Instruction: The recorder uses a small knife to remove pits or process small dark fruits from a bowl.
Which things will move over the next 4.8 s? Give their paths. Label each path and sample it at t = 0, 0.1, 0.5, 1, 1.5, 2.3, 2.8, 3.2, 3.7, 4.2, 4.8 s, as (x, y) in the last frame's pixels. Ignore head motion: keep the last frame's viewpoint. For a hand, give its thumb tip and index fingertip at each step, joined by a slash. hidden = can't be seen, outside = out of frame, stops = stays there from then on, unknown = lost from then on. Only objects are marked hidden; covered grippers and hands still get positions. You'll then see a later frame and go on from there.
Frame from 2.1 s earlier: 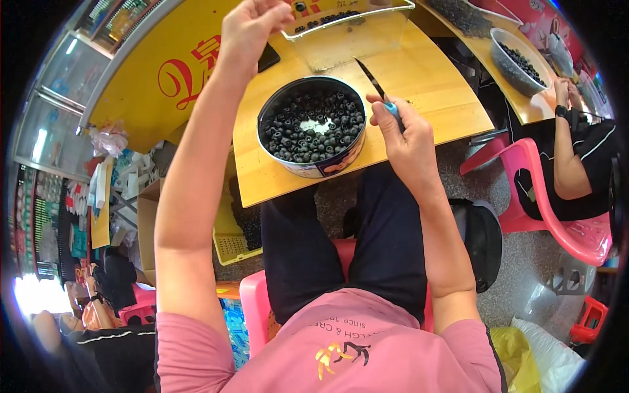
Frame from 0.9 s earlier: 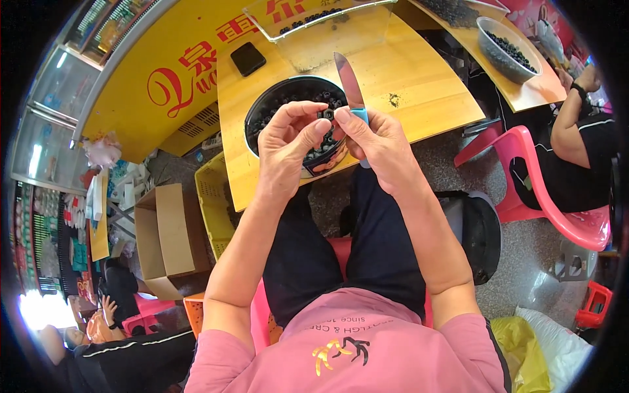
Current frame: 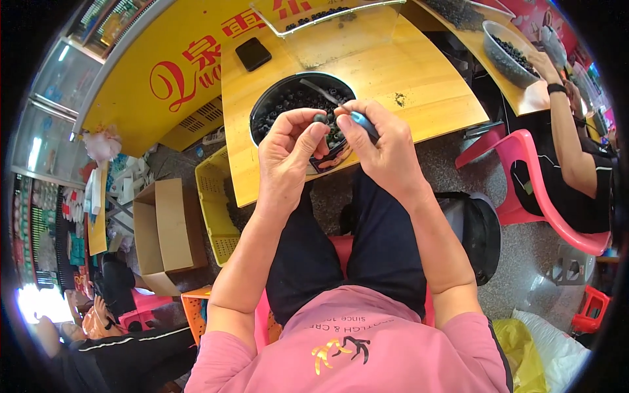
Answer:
small knife with blue handle: (344, 107) (335, 118) (333, 125) (364, 105) (371, 109) (369, 105) (366, 109) (388, 96) (389, 96) (371, 104) (358, 114)
small dark round fruit: (320, 119) (320, 120) (319, 125) (319, 131) (309, 132) (320, 130) (335, 128) outside hidden hidden hidden
small dark round fruit: hidden hidden hidden hidden hidden hidden hidden hidden hidden (336, 113) (327, 127)
left hand: (320, 125)/(322, 116) (319, 126)/(320, 118) (319, 129)/(320, 119) (314, 138)/(318, 124) (306, 140)/(307, 123) (318, 143)/(319, 122) (331, 140)/(334, 120) outside (302, 113)/(302, 106) (332, 118)/(333, 108) (326, 135)/(321, 126)
right hand: (345, 120)/(347, 114) (342, 126)/(343, 116) (342, 131)/(338, 117) (365, 98)/(340, 110) (381, 93)/(357, 97) (364, 105)/(346, 121) (349, 118)/(343, 130) (375, 97)/(360, 104) (376, 97)/(362, 104) (351, 110)/(345, 110) (341, 119)/(338, 123)

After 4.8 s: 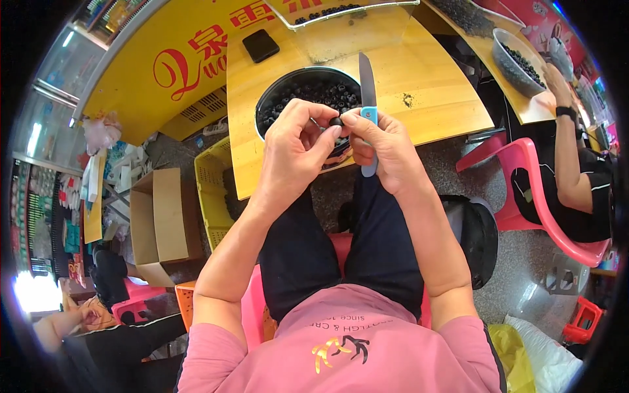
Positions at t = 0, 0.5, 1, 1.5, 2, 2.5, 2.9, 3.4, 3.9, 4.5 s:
small knife with blue handle: (369, 111) (367, 112) (371, 111) (364, 111) (330, 119) (330, 104) (327, 93) (360, 110) (400, 131) (389, 128)
small dark round fruit: (336, 123) (335, 122) (345, 121) (322, 122) (306, 121) (304, 113) (303, 109) (305, 99) hidden hidden
left hand: (334, 131)/(329, 121) (337, 127)/(338, 113) (343, 132)/(337, 118) (319, 131)/(320, 123) (303, 126)/(309, 119) (300, 117)/(304, 111) (294, 117)/(298, 105) (304, 106)/(305, 98) (310, 33)/(312, 27) (324, 121)/(322, 113)
right hand: (351, 115)/(347, 120) (349, 117)/(344, 120) (356, 115)/(349, 112) (350, 119)/(340, 113) (329, 127)/(323, 112) (334, 112)/(325, 97) (312, 102)/(308, 100) (347, 115)/(338, 117) (387, 135)/(376, 135) (376, 134)/(367, 134)

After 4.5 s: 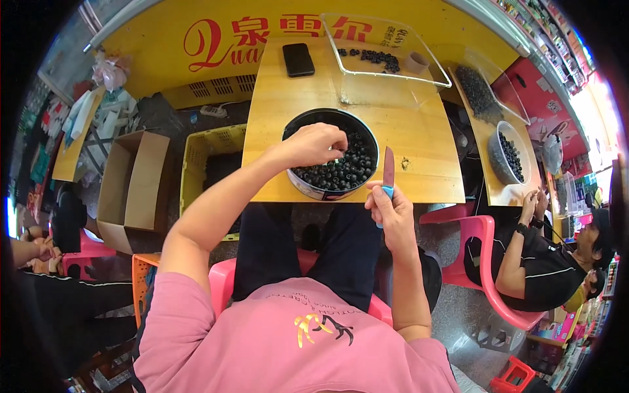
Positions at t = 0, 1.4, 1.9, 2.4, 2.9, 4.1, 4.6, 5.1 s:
small knife with blue handle: (387, 187) (358, 161) (355, 164) (371, 151) (370, 160) (387, 158) (377, 152) (375, 151)
small dark round fruit: hidden (339, 153) (342, 159) (341, 163) (346, 171) hidden hidden hidden
small dark round fruit: hidden hidden hidden hidden hidden (357, 149) (349, 154) (341, 152)
left hand: (333, 157)/(334, 149) (336, 159)/(335, 151) (339, 162)/(339, 154) (336, 173)/(337, 160) (340, 176)/(342, 165) (353, 157)/(355, 143) (350, 162)/(348, 147) (339, 157)/(338, 142)
right hand: (377, 188)/(368, 184) (354, 165)/(356, 157) (353, 169)/(355, 159) (359, 158)/(355, 160) (358, 161)/(348, 167) (375, 160)/(366, 162) (360, 152)/(354, 152) (354, 157)/(350, 153)

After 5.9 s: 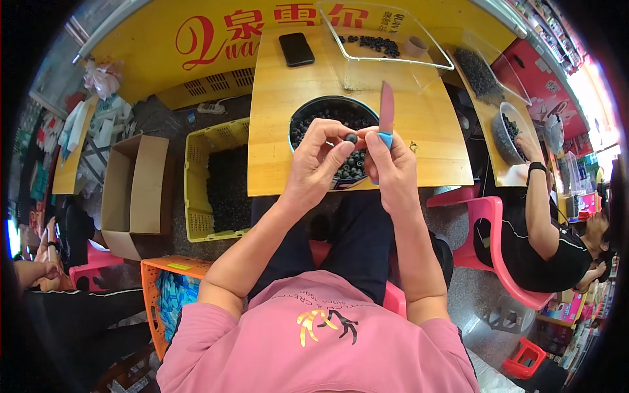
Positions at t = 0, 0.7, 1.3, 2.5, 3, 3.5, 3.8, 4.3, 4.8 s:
small knife with blue handle: (385, 134) (361, 143) (373, 135) (403, 159) (387, 133) (378, 131) (378, 134) (359, 145) (361, 144)
small dark round fruit: hidden hidden hidden hidden (362, 140) (352, 139) (350, 140) stops
right hand: (369, 137)/(363, 134) (367, 150)/(365, 134) (357, 141)/(349, 137) (391, 159)/(382, 159) (371, 136)/(364, 133) (362, 134)/(356, 130) (364, 137)/(356, 131) (362, 152)/(363, 139) (364, 153)/(364, 138)

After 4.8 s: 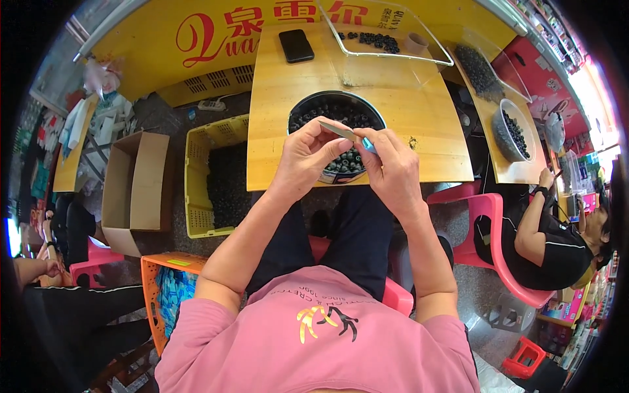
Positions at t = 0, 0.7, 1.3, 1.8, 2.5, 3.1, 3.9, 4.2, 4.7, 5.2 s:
small knife with blue handle: (360, 139) (372, 138) (414, 139) (384, 122) (376, 127) (403, 122) (391, 145) (394, 144) (386, 130) (384, 129)
small dark round fruit: (349, 138) (349, 149) (396, 58) (366, 115) (361, 121) (359, 121) hidden hidden hidden hidden
left hand: (347, 142)/(346, 132) (352, 156)/(354, 145) (392, 66)/(392, 61) (366, 118)/(368, 108) (360, 128)/(362, 113) (358, 122)/(359, 115) (322, 133)/(325, 130) (338, 135)/(340, 125) (363, 143)/(362, 132) (357, 143)/(355, 130)
right hand: (362, 147)/(363, 133) (359, 143)/(351, 135) (403, 140)/(392, 138) (383, 129)/(383, 112) (379, 133)/(379, 117) (398, 124)/(401, 114) (388, 148)/(389, 140) (387, 145)/(384, 140) (371, 133)/(366, 129) (369, 133)/(364, 127)

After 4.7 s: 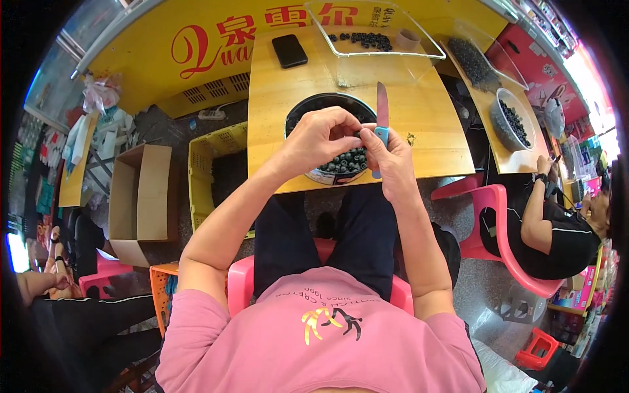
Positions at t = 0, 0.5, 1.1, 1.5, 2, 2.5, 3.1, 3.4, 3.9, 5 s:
small knife with blue handle: (381, 129) (378, 127) (379, 130) (379, 129) (357, 140) (371, 129) (376, 129) (391, 135) (386, 144) (388, 126)
small dark round fruit: (358, 135) (354, 136) (353, 138) (352, 140) (344, 133) (347, 142) (351, 133) hidden hidden hidden
left hand: (359, 142)/(357, 132) (353, 143)/(350, 131) (353, 145)/(348, 139) (351, 144)/(349, 139) (341, 136)/(342, 129) (341, 151)/(341, 142) (347, 134)/(348, 130) (356, 41)/(350, 36) (316, 138)/(320, 132) (359, 131)/(360, 119)
right hand: (366, 132)/(362, 129) (364, 133)/(359, 127) (362, 137)/(359, 134) (364, 134)/(360, 135) (357, 145)/(359, 135) (359, 138)/(359, 133) (367, 133)/(354, 132) (381, 139)/(370, 136) (378, 147)/(368, 144) (369, 131)/(366, 128)

